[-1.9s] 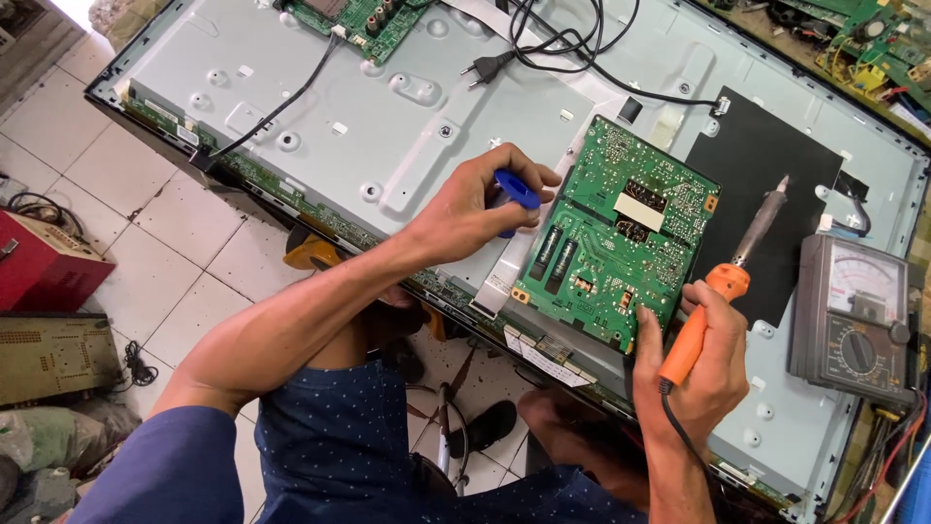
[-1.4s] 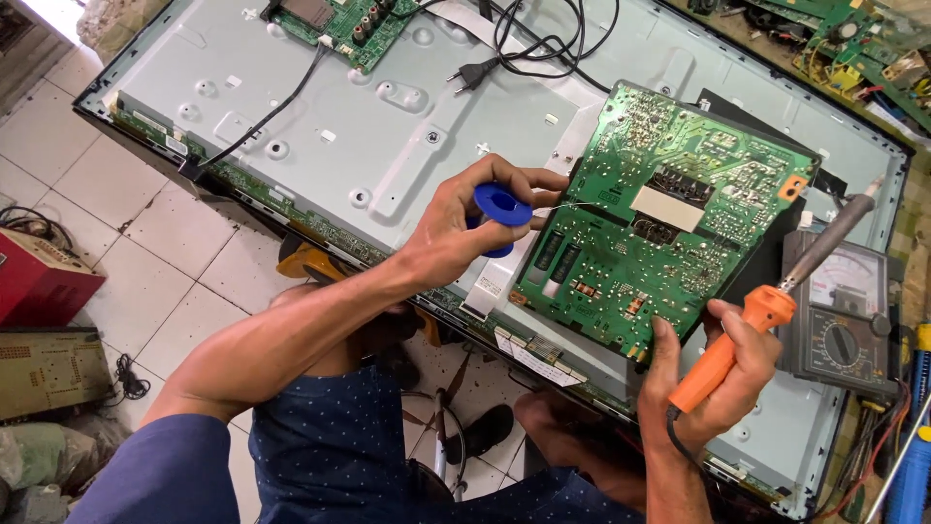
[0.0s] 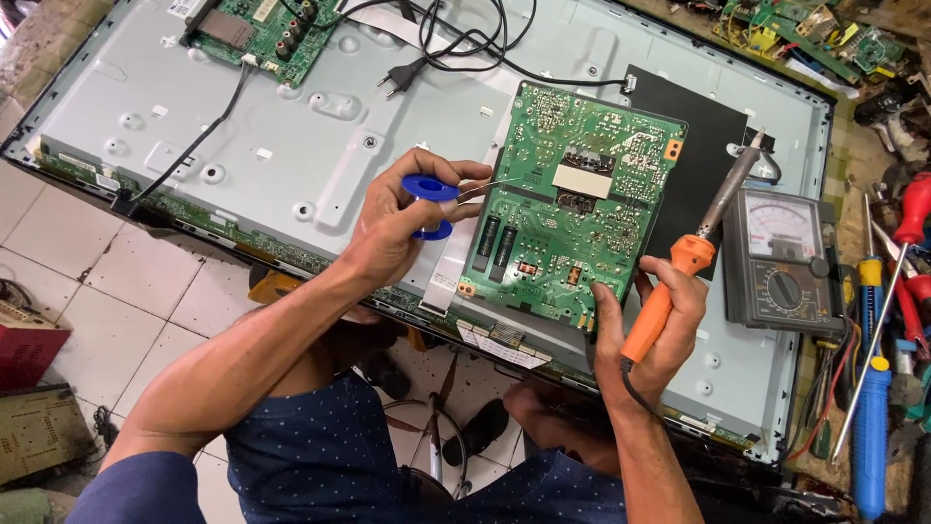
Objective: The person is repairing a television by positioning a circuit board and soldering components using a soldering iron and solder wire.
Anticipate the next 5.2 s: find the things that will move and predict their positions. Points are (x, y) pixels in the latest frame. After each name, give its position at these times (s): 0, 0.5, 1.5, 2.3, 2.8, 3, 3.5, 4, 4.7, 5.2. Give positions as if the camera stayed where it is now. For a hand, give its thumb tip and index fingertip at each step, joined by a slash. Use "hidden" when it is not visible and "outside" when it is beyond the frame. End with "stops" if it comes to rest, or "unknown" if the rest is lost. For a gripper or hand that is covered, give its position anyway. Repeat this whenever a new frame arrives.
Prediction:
green power supply circuit board: (576, 204) (558, 204) (540, 207) (537, 220) (542, 200) stops
orange-handled soldering iron: (691, 256) (668, 244) (656, 286) (671, 228) (670, 231) (673, 238) stops
blue spool of solder wire: (429, 201) (423, 196) (502, 322) (447, 150) (438, 173) (425, 184) (429, 193) (436, 200) stops
left hand: (455, 200)/(451, 179) (446, 194)/(443, 174) (526, 335)/(528, 312) (480, 141)/(465, 120) (467, 161)/(449, 138) (461, 169)/(439, 148) (473, 189)/(450, 169) (482, 200)/(460, 181) stops
right hand: (603, 283)/(662, 264) (588, 276)/(640, 253) (585, 323)/(625, 315) (613, 261)/(647, 236) (593, 268)/(645, 241) (587, 272)/(646, 249) stops

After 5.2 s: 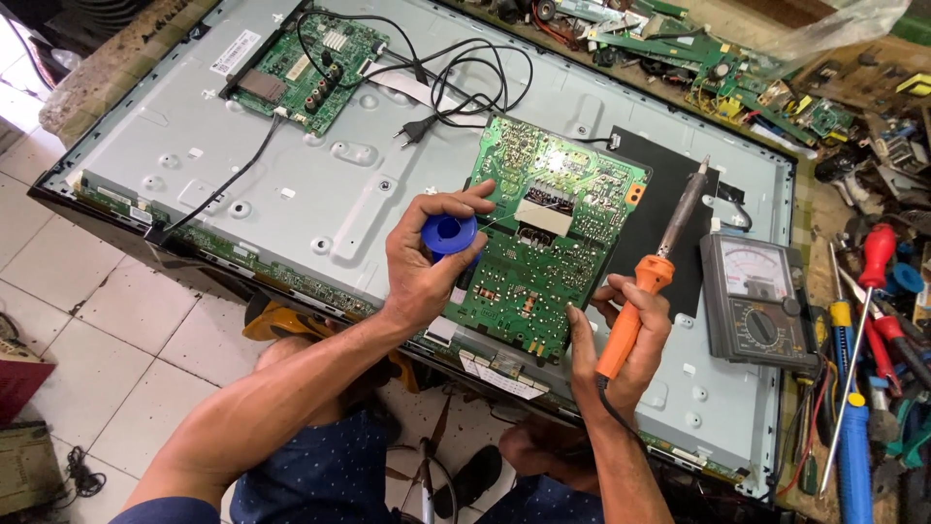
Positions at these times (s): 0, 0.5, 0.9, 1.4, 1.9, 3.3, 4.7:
green power supply circuit board: (544, 233) (538, 231) (527, 231) (519, 232) (519, 235) (520, 232) (513, 255)
blue spool of solder wire: (449, 236) (440, 229) (428, 221) (427, 215) (431, 217) (424, 217) (438, 225)
left hand: (491, 235)/(470, 220) (474, 227)/(460, 206) (450, 214)/(441, 190) (449, 209)/(439, 187) (452, 208)/(441, 188) (447, 208)/(440, 188) (465, 225)/(454, 204)

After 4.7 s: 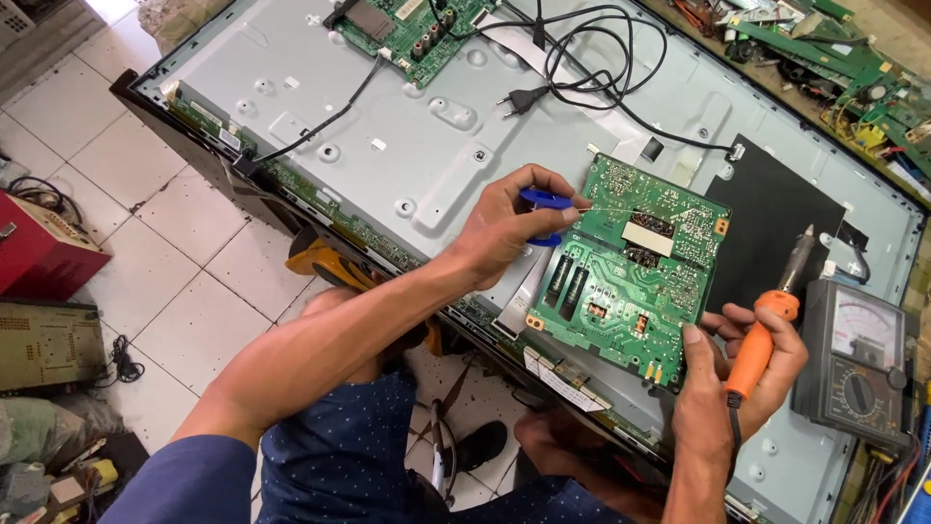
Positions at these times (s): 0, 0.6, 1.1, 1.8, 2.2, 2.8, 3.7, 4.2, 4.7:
orange-handled soldering iron: (775, 309) (790, 295) (881, 350) (726, 340) (717, 331) stops
blue spool of solder wire: (544, 213) (517, 211) (518, 211) (523, 226) stops
left hand: (575, 220)/(567, 194) (540, 232)/(540, 209) (543, 234)/(545, 213) (538, 247)/(548, 226) stops
right hand: (694, 327)/(760, 312) (716, 320)/(779, 300) (883, 398)/(866, 360) (765, 355)/(754, 350) (756, 347)/(742, 339) (752, 341)/(741, 335) (742, 343)/(741, 339) (740, 344)/(741, 340) (746, 336)/(741, 336)

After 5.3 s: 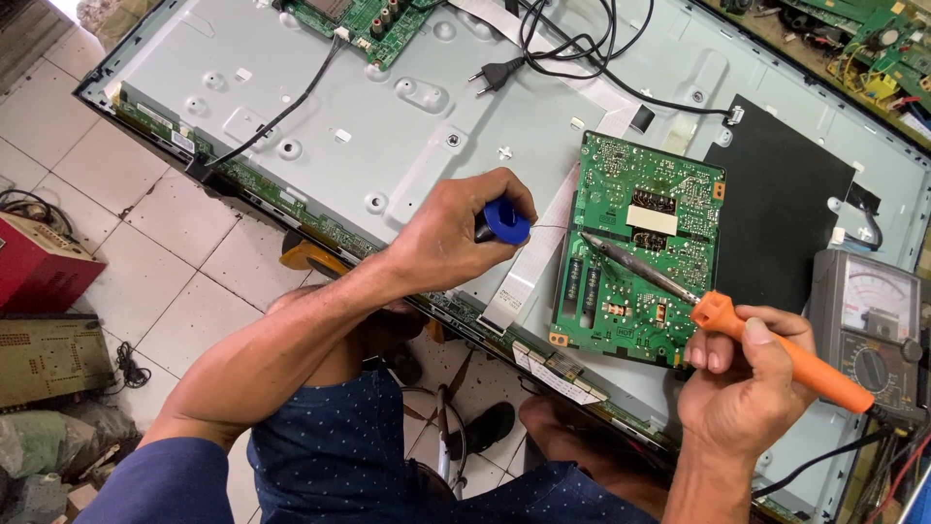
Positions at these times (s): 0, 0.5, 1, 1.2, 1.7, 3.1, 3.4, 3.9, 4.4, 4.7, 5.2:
orange-handled soldering iron: (716, 313) (711, 312) (732, 320) (725, 318) (717, 315) (736, 340) (726, 337) (719, 333) (715, 332) (717, 332) (723, 331)
blue spool of solder wire: (503, 221) (503, 222) (512, 223) (512, 224) (511, 223) (512, 234) (515, 235) stops
left hand: (521, 240)/(528, 219) (521, 240)/(529, 220) (528, 242)/(536, 220) (529, 243)/(538, 221) (529, 243)/(537, 221) (521, 255)/(539, 231) stops
right hand: (754, 325)/(745, 322) (748, 327)/(742, 324) (768, 341)/(762, 333) (761, 334)/(755, 331) (752, 331)/(749, 329) (776, 359)/(765, 353) (766, 356)/(758, 353) (758, 352)/(752, 350) (754, 350)/(748, 348) (756, 349)/(750, 347) (763, 351)/(755, 346)

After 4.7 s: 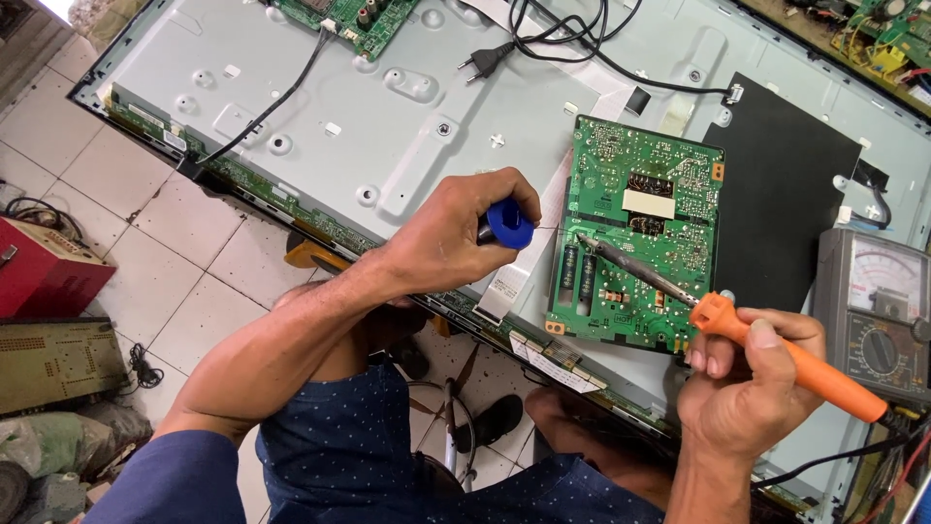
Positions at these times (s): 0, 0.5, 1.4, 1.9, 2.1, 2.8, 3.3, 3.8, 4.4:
orange-handled soldering iron: (714, 314) (721, 314) (714, 313) (725, 314) (721, 311) (714, 307) (719, 314) (712, 314) (757, 324)
blue spool of solder wire: (508, 226) (507, 226) (504, 215) (497, 205) stops
left hand: (513, 247)/(534, 217) (513, 248)/(535, 219) (513, 233)/(531, 209) (514, 224)/(522, 199) stops
right hand: (754, 331)/(749, 329) (762, 332)/(754, 328) (756, 328)/(750, 327) (768, 334)/(759, 330) (764, 330)/(753, 324) (754, 323)/(748, 322) (763, 332)/(752, 330) (752, 332)/(745, 330) (799, 347)/(790, 342)

